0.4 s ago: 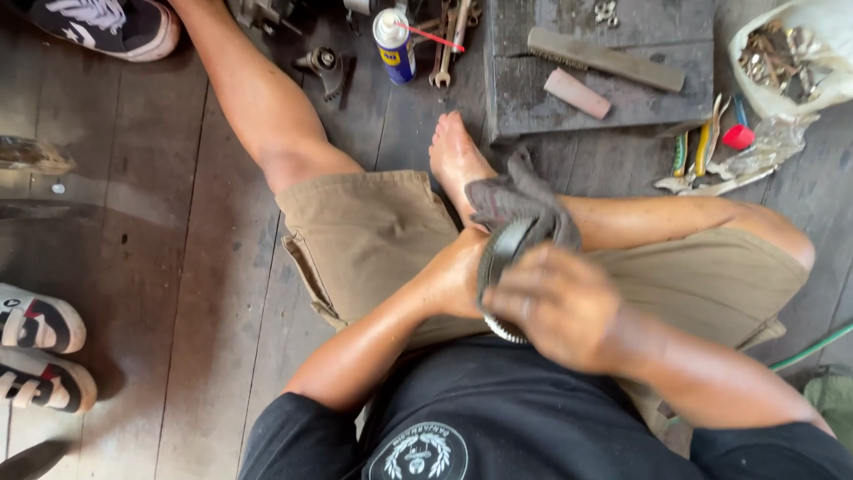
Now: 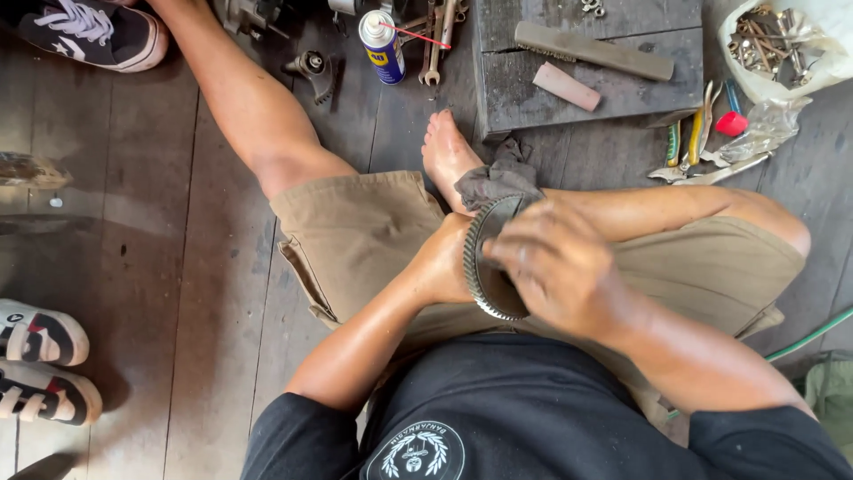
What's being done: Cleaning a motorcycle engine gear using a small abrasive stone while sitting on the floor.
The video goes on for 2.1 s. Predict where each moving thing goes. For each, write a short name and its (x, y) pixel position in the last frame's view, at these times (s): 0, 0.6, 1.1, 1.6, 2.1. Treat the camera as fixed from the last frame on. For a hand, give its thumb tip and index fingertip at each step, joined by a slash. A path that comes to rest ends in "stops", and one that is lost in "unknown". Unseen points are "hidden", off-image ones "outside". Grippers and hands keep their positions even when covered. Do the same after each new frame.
round metal gear: (501, 257) (499, 232) (481, 222) (498, 230) (498, 227)
small dark abrasive stone: hidden hidden (515, 240) (507, 206) (504, 215)
left hand: (518, 278)/(471, 261) (521, 256)/(473, 248) (507, 235)/(461, 244) (505, 238)/(470, 241) (503, 240)/(473, 235)
right hand: (499, 257)/(483, 256) (503, 257)/(490, 252) (526, 242)/(514, 224) (513, 204)/(506, 198) (515, 213)/(502, 210)

